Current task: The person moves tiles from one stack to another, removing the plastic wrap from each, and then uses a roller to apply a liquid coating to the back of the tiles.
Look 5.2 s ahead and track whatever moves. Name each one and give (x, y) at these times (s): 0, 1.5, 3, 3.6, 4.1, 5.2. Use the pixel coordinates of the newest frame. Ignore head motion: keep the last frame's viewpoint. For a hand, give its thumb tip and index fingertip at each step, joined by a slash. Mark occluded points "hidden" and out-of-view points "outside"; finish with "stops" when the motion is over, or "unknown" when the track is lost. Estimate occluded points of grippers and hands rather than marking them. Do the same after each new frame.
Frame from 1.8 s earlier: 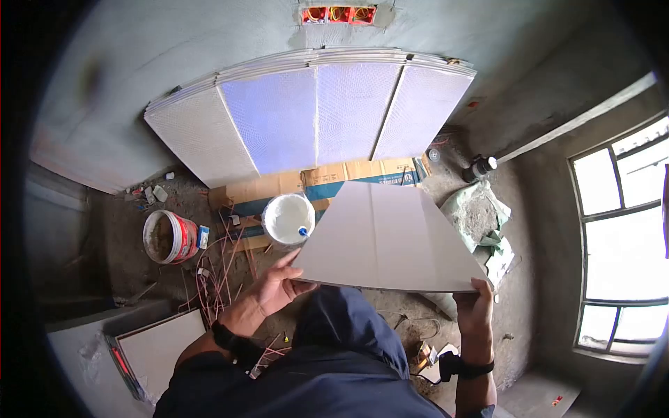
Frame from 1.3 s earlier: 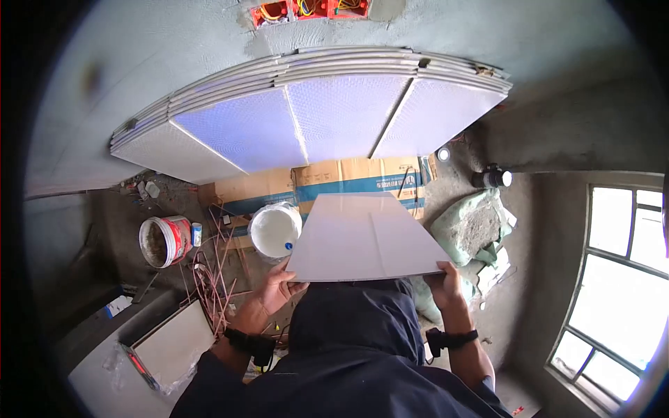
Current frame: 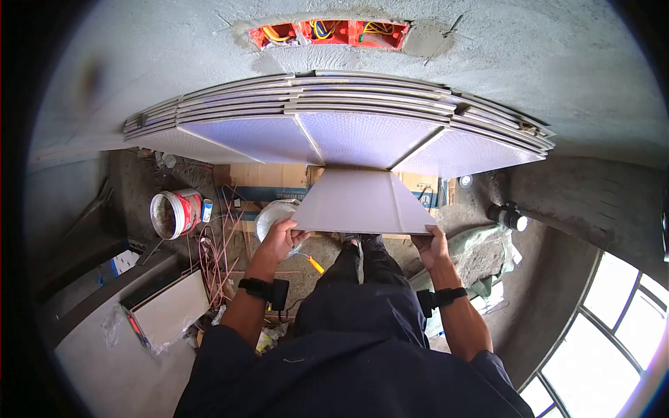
large beige tile: (361, 204) (361, 166) (367, 146) (367, 145) (363, 145) (364, 149)
left hand: (296, 221)/(303, 214) (294, 154)/(295, 167) (306, 114)/(300, 128) (310, 113)/(298, 126) (307, 115)/(293, 126) (303, 125)/(297, 137)
right hand: (428, 226)/(421, 218) (433, 165)/(433, 174) (433, 125)/(430, 135) (433, 127)/(435, 137) (430, 129)/(435, 139) (433, 137)/(439, 149)

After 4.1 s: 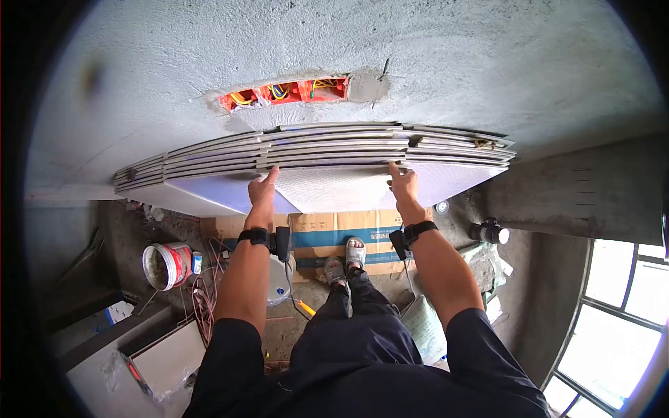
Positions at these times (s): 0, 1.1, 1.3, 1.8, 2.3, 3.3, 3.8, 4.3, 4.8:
left hand: (277, 167)/(267, 178) (274, 177)/(271, 188) (277, 177)/(273, 187) (278, 171)/(270, 182) (275, 169)/(269, 180) (276, 168)/(269, 183) (269, 236)/(271, 232) (258, 328)/(256, 330) (275, 389)/(272, 389)
right hand: (389, 165)/(396, 174) (391, 172)/(400, 182) (393, 172)/(401, 181) (392, 166)/(401, 173) (391, 164)/(401, 173) (390, 164)/(399, 173) (414, 248)/(421, 246) (459, 321)/(459, 322) (416, 374)/(419, 374)

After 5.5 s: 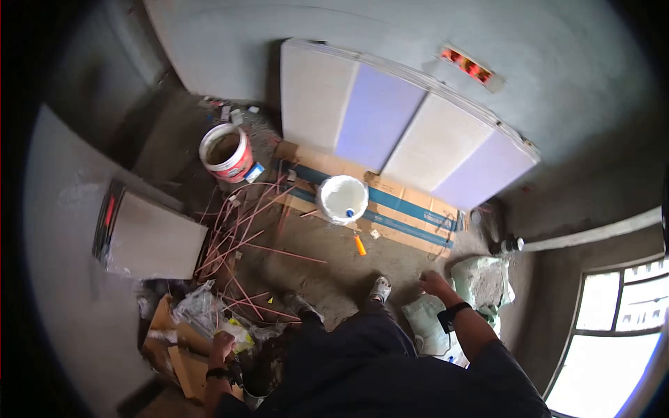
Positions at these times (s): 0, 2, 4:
clear plastic wrap sheet: (141, 282) (125, 308) (114, 296)
left hand: (232, 335)/(232, 339) (106, 321)/(105, 323) (94, 295)/(92, 293)
right hand: (418, 282)/(422, 286) (190, 219)/(197, 217) (139, 206)/(141, 204)

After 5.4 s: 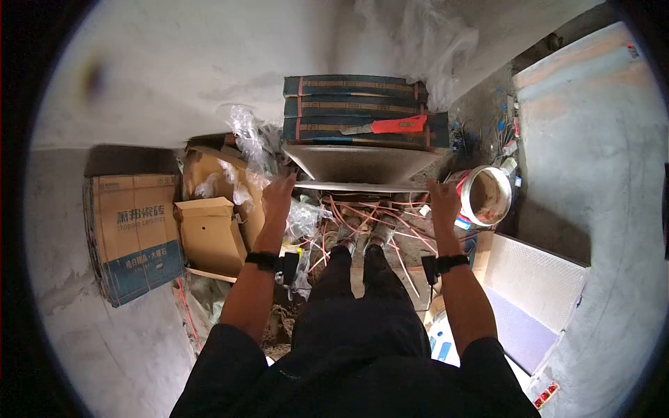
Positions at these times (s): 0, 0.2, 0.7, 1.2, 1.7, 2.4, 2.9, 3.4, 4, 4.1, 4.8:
large beige tile: (361, 188) (358, 203) (358, 236) (363, 243) (363, 242) (350, 257) stops
clear plastic wrap sheet: hidden hidden hidden hidden (364, 239) (356, 205) (340, 230) (382, 254) (385, 235) (372, 229) (373, 230)
left hand: (294, 177)/(290, 181) (293, 204)/(282, 197) (294, 251)/(290, 249) (297, 269)/(297, 272) (297, 266)/(289, 256) (338, 214)/(341, 211) (314, 211)/(318, 200) (371, 260)/(373, 248) (365, 235)/(367, 236) (352, 222)/(344, 202) (359, 239)/(368, 235)
right hand: (429, 183)/(440, 188) (427, 210)/(437, 212) (424, 252)/(423, 253) (412, 269)/(421, 271) (406, 239)/(408, 246) (363, 224)/(370, 215) (345, 246)/(344, 224) (380, 248)/(383, 231) (398, 241)/(400, 228) (396, 241)/(398, 231) (376, 240)/(381, 222)

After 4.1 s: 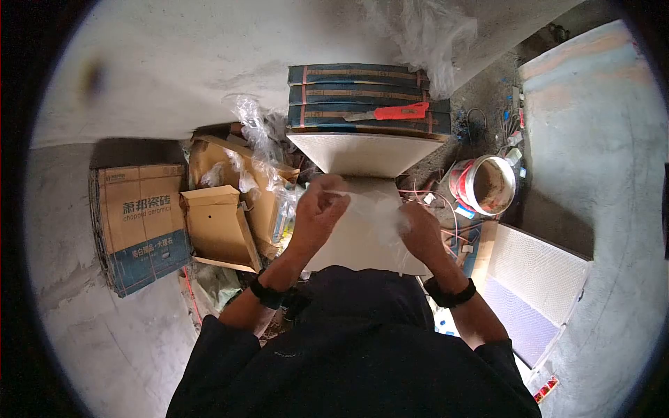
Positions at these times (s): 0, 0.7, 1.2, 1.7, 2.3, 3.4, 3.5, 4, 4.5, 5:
large beige tile: (361, 235) (361, 235) (361, 235) (361, 235) (370, 227) (499, 397) (506, 414) (517, 417) (537, 378) (535, 368)
clear plastic wrap sheet: (374, 212) (375, 213) (319, 187) (250, 197) (250, 197) hidden hidden hidden hidden hidden
left hand: (354, 204)/(346, 185) (361, 221)/(370, 218) (304, 194)/(303, 177) (214, 159)/(215, 152) (301, 248)/(306, 244) (415, 362)/(414, 335) (453, 386)/(452, 360) (515, 385)/(514, 374) (534, 353)/(529, 349) (531, 341)/(528, 339)
right hand: (397, 225)/(400, 214) (378, 222)/(383, 205) (399, 218)/(404, 200) (419, 239)/(424, 232) (414, 256)/(415, 249) (467, 394)/(468, 380) (472, 406)/(475, 394) outside/(480, 414) (495, 398)/(495, 390) (498, 384)/(497, 376)

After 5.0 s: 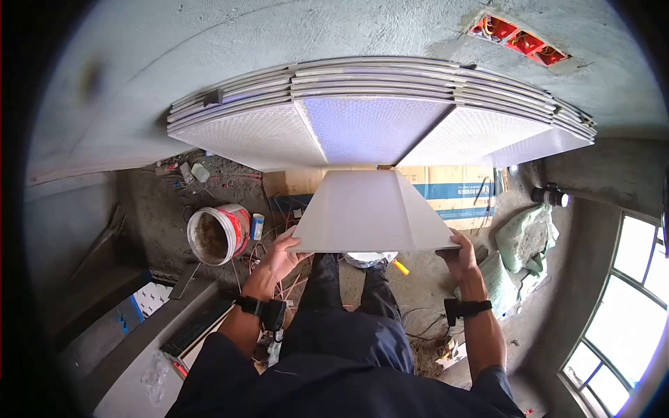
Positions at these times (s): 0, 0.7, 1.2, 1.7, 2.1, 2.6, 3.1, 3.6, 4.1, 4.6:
large beige tile: (368, 213) (367, 201) (366, 197) (368, 195) (369, 193) (374, 162) (378, 139) (379, 134) (374, 133) (377, 140)
left hand: (298, 238)/(309, 226) (299, 224)/(310, 213) (300, 220)/(311, 210) (301, 216)/(311, 207) (300, 212)/(310, 203) (294, 159)/(300, 163) (303, 113)/(301, 127) (303, 106)/(300, 120) (303, 107)/(298, 121) (254, 247)/(257, 252)
right hand: (454, 237)/(440, 229) (453, 224)/(438, 216) (453, 219)/(438, 213) (453, 216)/(439, 211) (455, 211)/(441, 207) (462, 160)/(450, 164) (458, 116)/(451, 128) (457, 110)/(448, 121) (456, 113)/(447, 124) (469, 238)/(463, 240)

